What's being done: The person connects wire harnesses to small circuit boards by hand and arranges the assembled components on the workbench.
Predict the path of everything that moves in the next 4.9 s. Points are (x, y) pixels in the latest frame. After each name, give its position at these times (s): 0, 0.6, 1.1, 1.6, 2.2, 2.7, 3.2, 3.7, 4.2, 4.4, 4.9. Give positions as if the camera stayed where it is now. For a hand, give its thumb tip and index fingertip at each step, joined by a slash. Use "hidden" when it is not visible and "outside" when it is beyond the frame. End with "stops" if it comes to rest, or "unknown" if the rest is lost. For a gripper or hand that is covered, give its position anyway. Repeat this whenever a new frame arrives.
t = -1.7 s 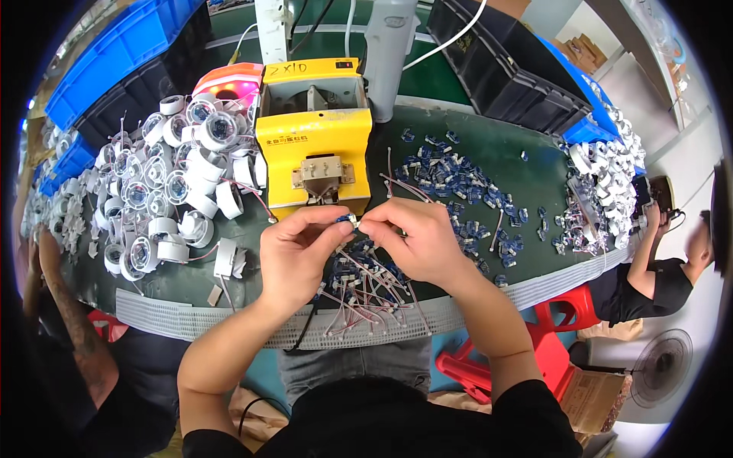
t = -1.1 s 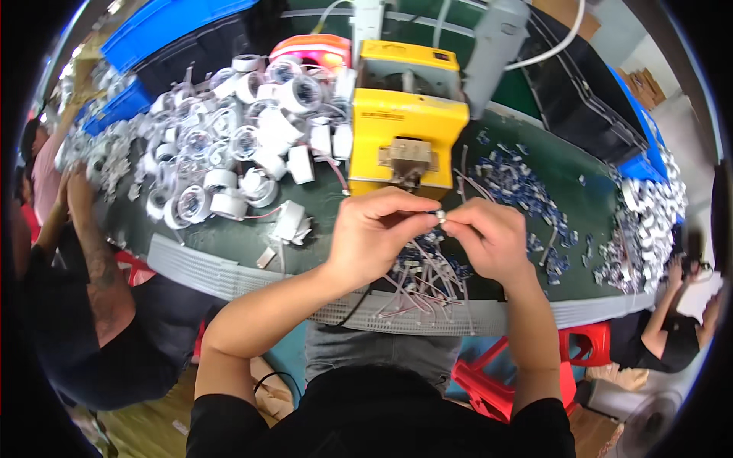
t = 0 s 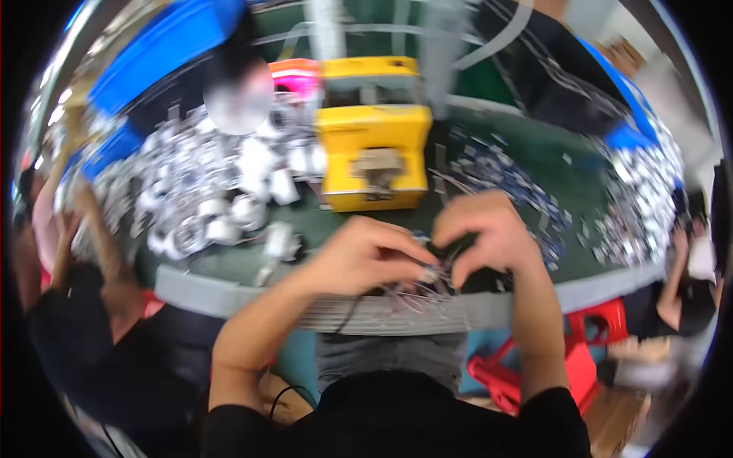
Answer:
small blue circuit board: (426, 274) (426, 238) hidden hidden hidden hidden hidden hidden hidden hidden hidden
small blue circuit board: hidden hidden hidden (443, 230) (413, 203) (416, 210) (434, 233) (434, 252) hidden hidden hidden
thin wire harness with white plugs: hidden (447, 178) (510, 150) (492, 205) (431, 207) (431, 213) (441, 234) hidden hidden hidden hidden
small blue circuit board: hidden hidden hidden hidden hidden hidden hidden hidden hidden (456, 235) (421, 240)
thin wire harness with white plugs: hidden hidden (462, 186) (462, 186) (462, 186) (462, 186) (462, 186) (446, 175) (530, 165) (493, 176) (430, 240)
left hand: (419, 271)/(432, 262) (395, 239)/(409, 233) (475, 264)/(481, 248) (433, 219)/(440, 218) (411, 211)/(415, 194) (415, 220)/(421, 204) (424, 238)/(433, 226) (423, 260)/(437, 249) (481, 255)/(490, 245) (447, 246)/(457, 234) (410, 238)/(427, 232)
right hand: (447, 266)/(452, 238) (445, 183)/(451, 182) (505, 151)/(499, 137) (477, 175)/(468, 166) (433, 219)/(432, 205) (434, 219)/(438, 213) (439, 241)/(443, 232) (444, 176)/(446, 171) (532, 166)/(528, 156) (495, 179)/(488, 169) (430, 238)/(428, 234)

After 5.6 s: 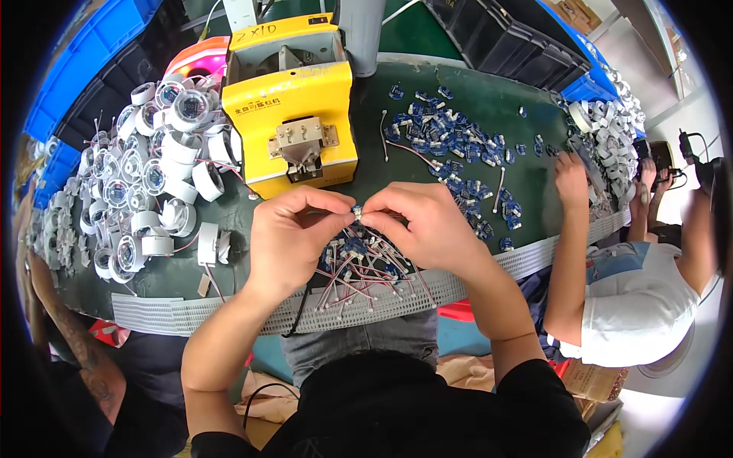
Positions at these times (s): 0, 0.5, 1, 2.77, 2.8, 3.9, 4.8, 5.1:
small blue circuit board: (354, 211) (361, 226) hidden hidden hidden hidden hidden hidden
thin wire harness with white plugs: (362, 215) (370, 232) hidden hidden hidden hidden hidden hidden
small blue circuit board: hidden hidden hidden (360, 209) (360, 208) (393, 229) hidden hidden
thin wire harness with white plugs: (383, 135) (383, 135) (379, 116) (374, 217) (374, 217) hidden hidden hidden
thin wire harness with white plugs: (412, 151) (412, 151) (412, 151) (412, 151) (412, 151) (409, 147) (379, 169) (362, 201)
left hand: (347, 218)/(345, 209) (353, 234)/(354, 229) (382, 229)/(393, 223) (355, 220)/(360, 198) (356, 220)/(361, 198) (365, 239)/(381, 226) (339, 196)/(344, 177) (343, 194)/(347, 179)
right hand: (366, 221)/(371, 213) (376, 236)/(375, 223) (379, 116)/(391, 111) (376, 218)/(375, 212) (376, 218)/(375, 213) (393, 137)/(402, 123) (382, 171)/(381, 167) (367, 200)/(366, 195)

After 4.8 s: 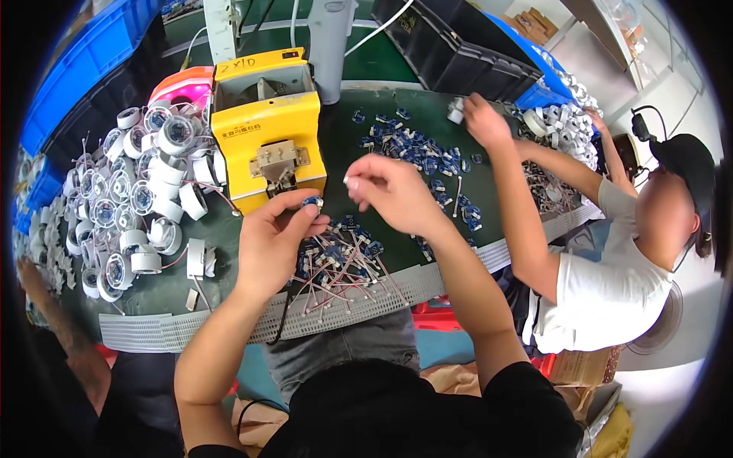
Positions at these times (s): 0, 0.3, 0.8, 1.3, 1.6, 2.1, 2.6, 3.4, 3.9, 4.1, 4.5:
small blue circuit board: (313, 203) (323, 201) (324, 205) (330, 221) (341, 237) hidden hidden hidden hidden hidden hidden
thin wire harness with white plugs: (349, 183) (334, 211) (333, 212) (362, 232) hidden hidden hidden hidden hidden hidden hidden
small blue circuit board: hidden hidden hidden hidden hidden hidden (414, 209) (355, 226) (348, 230) (348, 233) (360, 253)
thin wire harness with white plugs: (458, 196) (458, 196) (443, 196) (427, 196) (418, 197) (426, 182) (475, 194) (370, 238) (363, 251) (360, 251) (370, 262)
left hand: (315, 209)/(319, 192) (319, 206)/(321, 193) (322, 210)/(323, 198) (325, 235)/(330, 220) (330, 243)/(333, 231) (404, 242)/(411, 229) (410, 244)/(412, 231) (352, 228)/(356, 215) (344, 235)/(348, 222) (345, 240)/(348, 227) (352, 261)/(354, 249)
right hand: (352, 186)/(351, 182) (340, 210)/(339, 207) (339, 213)/(342, 208) (347, 237)/(350, 226) (419, 209)/(423, 201) (428, 163)/(429, 160) (476, 193)/(471, 181) (371, 241)/(374, 226) (367, 241)/(369, 236) (364, 244)/(367, 239) (368, 258)/(370, 249)

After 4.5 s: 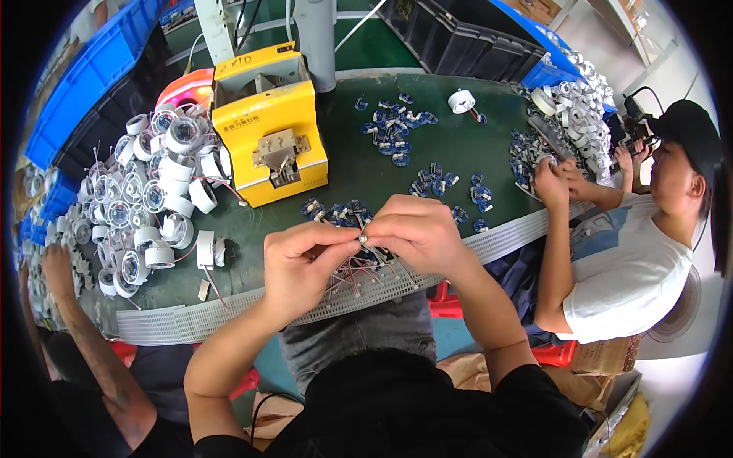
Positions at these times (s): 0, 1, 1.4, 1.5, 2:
pile of blue circuit boards: (401, 137) (437, 189) (490, 157) (506, 159) (499, 158)
small cluster of blue circuit boards: hidden hidden (401, 188) (401, 188) (423, 141)
left hand: (353, 246)/(355, 234) (356, 272)/(357, 242) (374, 282)/(375, 243) stops
right hand: (369, 242)/(371, 233) (395, 229)/(393, 181) (452, 165)/(456, 144) (439, 161)/(442, 136) (416, 171)/(413, 144)

